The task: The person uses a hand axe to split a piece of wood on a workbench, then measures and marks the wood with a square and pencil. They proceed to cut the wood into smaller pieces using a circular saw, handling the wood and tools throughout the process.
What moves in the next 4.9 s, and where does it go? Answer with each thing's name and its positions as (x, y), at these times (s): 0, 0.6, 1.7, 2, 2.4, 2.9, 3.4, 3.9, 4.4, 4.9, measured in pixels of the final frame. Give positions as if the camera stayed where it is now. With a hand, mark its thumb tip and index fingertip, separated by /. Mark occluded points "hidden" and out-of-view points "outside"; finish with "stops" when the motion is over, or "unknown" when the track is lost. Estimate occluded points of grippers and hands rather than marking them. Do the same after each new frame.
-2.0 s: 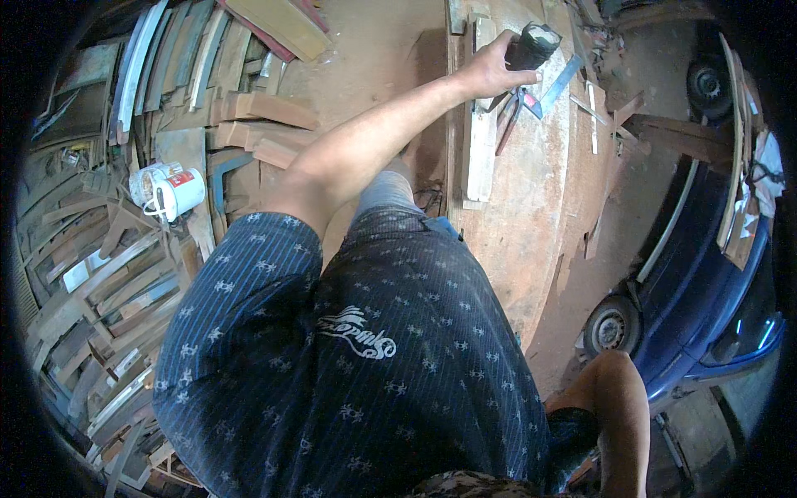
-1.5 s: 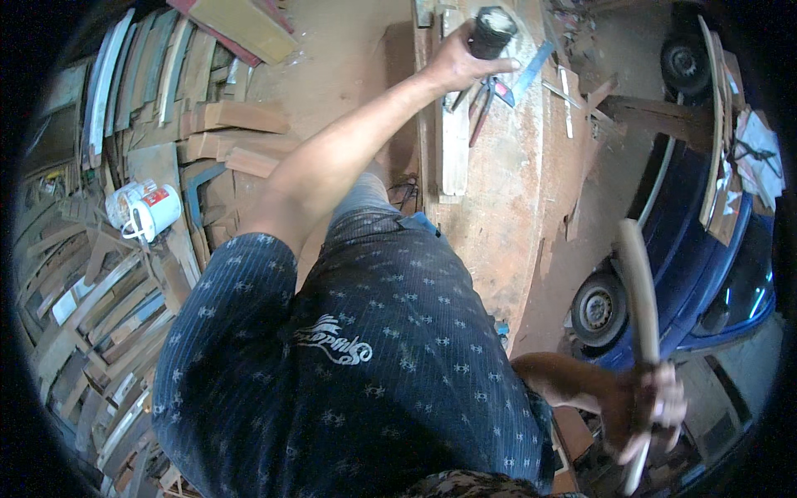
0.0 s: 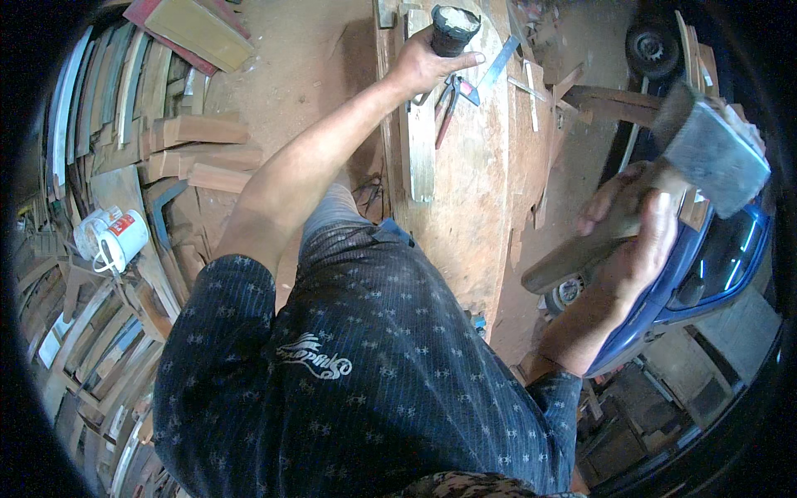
chisel with black wrapped handle: (443, 50) (447, 54) (438, 37) (419, 34) (464, 177) (431, 202) (434, 203) (450, 183) (451, 188) (443, 210)
hand axe with wooden handle: (650, 193) (594, 135) (516, 50) (532, 149) (452, 317) (391, 342) (375, 339) (437, 288) (431, 316) (403, 294)
left hand: (482, 65)/(467, 41) (485, 72)/(472, 46) (464, 40)/(452, 34) (445, 19)/(439, 22) (469, 215)/(483, 190) (415, 234)/(439, 220) (419, 227)/(445, 215) (451, 214)/(471, 198) (437, 213)/(459, 197) (429, 234)/(451, 219)
right hand: (659, 190)/(625, 168) (599, 69)/(612, 56) (484, 13)/(502, 29) (523, 125)/(516, 134) (460, 300)/(455, 302) (400, 327)/(395, 326) (389, 330)/(382, 322) (461, 271)/(449, 270) (454, 297)/(443, 293) (425, 279)/(416, 272)

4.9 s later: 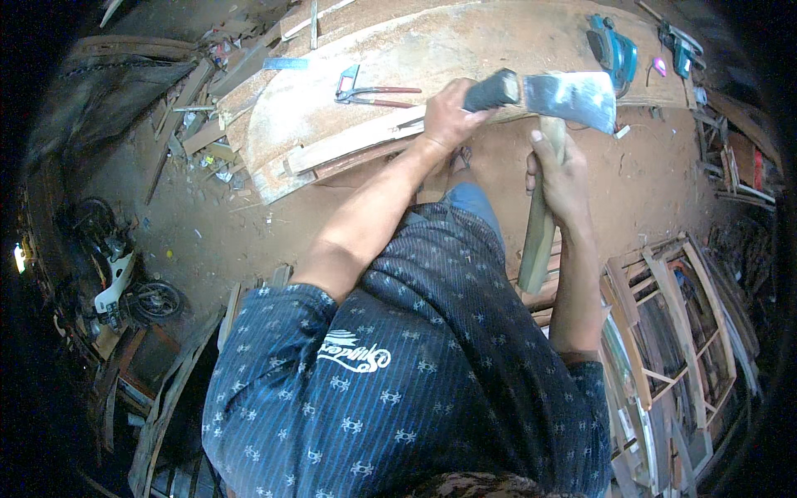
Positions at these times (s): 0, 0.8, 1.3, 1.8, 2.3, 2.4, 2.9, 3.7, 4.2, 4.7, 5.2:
chisel with black wrapped handle: (468, 101) (367, 123) (359, 113) (482, 131) (462, 120) (455, 115) (472, 119) (398, 121) (420, 155) (299, 136) (314, 143)
hand axe with wooden handle: (552, 156) (566, 218) (548, 212) (568, 212) (590, 218) (602, 217) (564, 175) (583, 198) (574, 144) (553, 73) (507, 37)
left hand: (495, 113)/(476, 90) (389, 130)/(374, 110) (390, 114)/(374, 95) (507, 146)/(502, 121) (486, 128)/(477, 107) (481, 123)/(469, 104) (493, 127)/(487, 106) (422, 126)/(405, 108) (437, 153)/(420, 129) (301, 111)/(300, 115) (314, 115)/(314, 124)
right hand: (534, 135)/(530, 137) (562, 193)/(556, 202) (537, 188)/(535, 195) (559, 192)/(555, 201) (583, 193)/(576, 195) (586, 188)/(581, 188) (547, 154)/(547, 163) (574, 177)/(572, 186) (555, 121)/(558, 134) (522, 59)/(530, 69) (477, 35)/(488, 41)

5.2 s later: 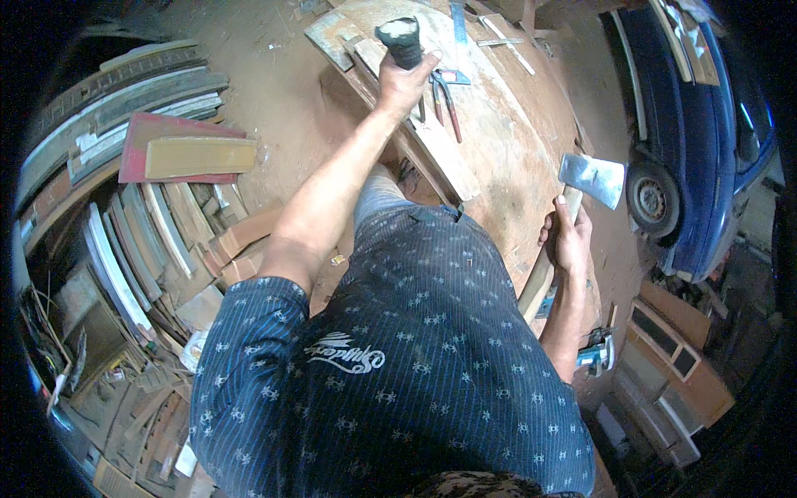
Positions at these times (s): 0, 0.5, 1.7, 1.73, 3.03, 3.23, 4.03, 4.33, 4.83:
chisel with black wrapped handle: (407, 62) (425, 73) (407, 58) (407, 58) (411, 168) (411, 172) (544, 243) (539, 235) (539, 235)
hand axe with wooden handle: (567, 222) (545, 104) (502, 50) (498, 43) (534, 199) (529, 193) (503, 202) stops
left hand: (441, 58)/(429, 58) (455, 72)/(441, 59) (437, 52)/(425, 51) (435, 51)/(423, 52) (430, 175)/(421, 131) (435, 182)/(435, 166) (393, 141)/(382, 144) (423, 122)/(413, 132) (412, 104)/(380, 102)
right hand: (561, 196)/(555, 206) (495, 55)/(504, 49) outside/(451, 2) outside (522, 182)/(525, 189) (515, 176)/(527, 171) (529, 243)/(547, 244) (475, 131)/(486, 125) (463, 108)/(465, 115)

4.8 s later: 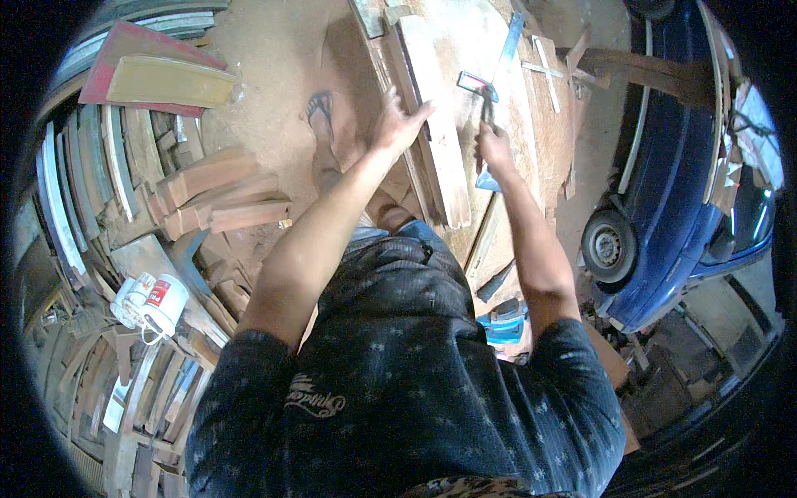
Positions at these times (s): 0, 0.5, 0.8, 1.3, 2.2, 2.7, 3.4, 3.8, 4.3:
red-handled pincers: (486, 122) (498, 170) (500, 159) (494, 147) (504, 164) (496, 154) (485, 169) (492, 151) (489, 158)
left hand: (433, 106)/(395, 88) (475, 93)/(410, 65) (483, 92)/(415, 68) (482, 89)/(416, 66) (478, 94)/(412, 63) (479, 93)/(413, 65) (474, 97)/(410, 71) (468, 93)/(403, 64) (467, 96)/(403, 63)
right hand: (480, 127)/(477, 131) (518, 199)/(513, 180) (526, 184)/(520, 164) (509, 157)/(519, 171) (516, 189)/(514, 171) (508, 166)/(511, 156) (496, 212)/(488, 193) (495, 175)/(496, 167) (516, 190)/(497, 163)

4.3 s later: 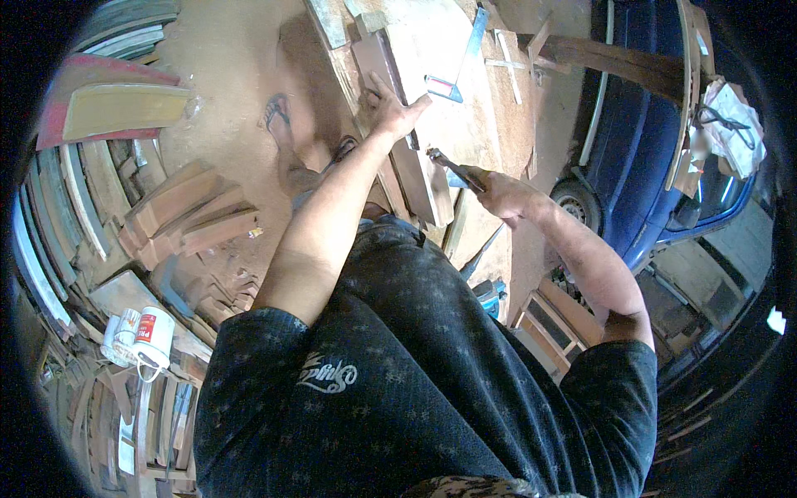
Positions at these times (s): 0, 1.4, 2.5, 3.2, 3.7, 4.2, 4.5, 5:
wooden beam with tenon ends: (401, 127) (396, 120) (398, 124) (398, 124) (398, 124) (348, 128) (370, 133) (363, 181)
red-handled pincers: (461, 173) (497, 229) (477, 161) (456, 214) (444, 168) (490, 176) stops
metal try square with red label: (468, 57) (468, 57) (468, 57) (468, 57) (468, 57) (468, 57) (466, 57) (500, 90)
left hand: (433, 102)/(366, 71) (410, 96)/(371, 63) (168, 289)/(168, 288) (212, 262)/(223, 273) (199, 248)/(204, 246) (345, 196)/(365, 187) (348, 229)/(362, 206) (294, 301)/(319, 254)
right hand: (486, 197)/(466, 171) (498, 261)/(506, 226) (461, 158)/(476, 138) (434, 213)/(456, 197) (408, 208)/(430, 197) (423, 157)/(421, 143) (433, 80)/(460, 79) (486, 113)/(479, 110)

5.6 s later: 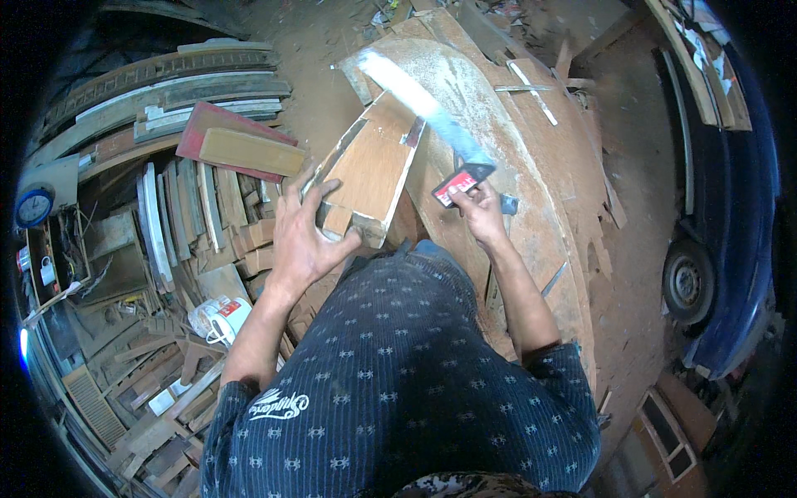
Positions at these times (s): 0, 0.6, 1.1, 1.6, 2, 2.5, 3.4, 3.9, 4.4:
wooden beam with tenon ends: (370, 168) (370, 151) (389, 148) (366, 145) (348, 143) (342, 147) (356, 157) (428, 170) (419, 168)
metal try square with red label: (438, 124) (370, 119) (392, 101) (413, 94) (394, 96) (388, 96) (441, 93) (458, 90) (458, 90)
left hand: (351, 233)/(333, 184) (350, 173)/(329, 140) (383, 155)/(351, 117) (343, 173)/(323, 142) (323, 171)/(302, 143) (314, 168)/(292, 147) (366, 207)/(328, 178) (422, 389)/(448, 369) (337, 279)/(342, 274)
right hand: (451, 191)/(456, 177) (406, 182)/(408, 162) (421, 173)/(423, 153) (438, 148)/(438, 139) (426, 133)/(426, 126) (421, 127)/(422, 120) (454, 134)/(465, 146) (428, 185)/(451, 154) (409, 178)/(432, 150)

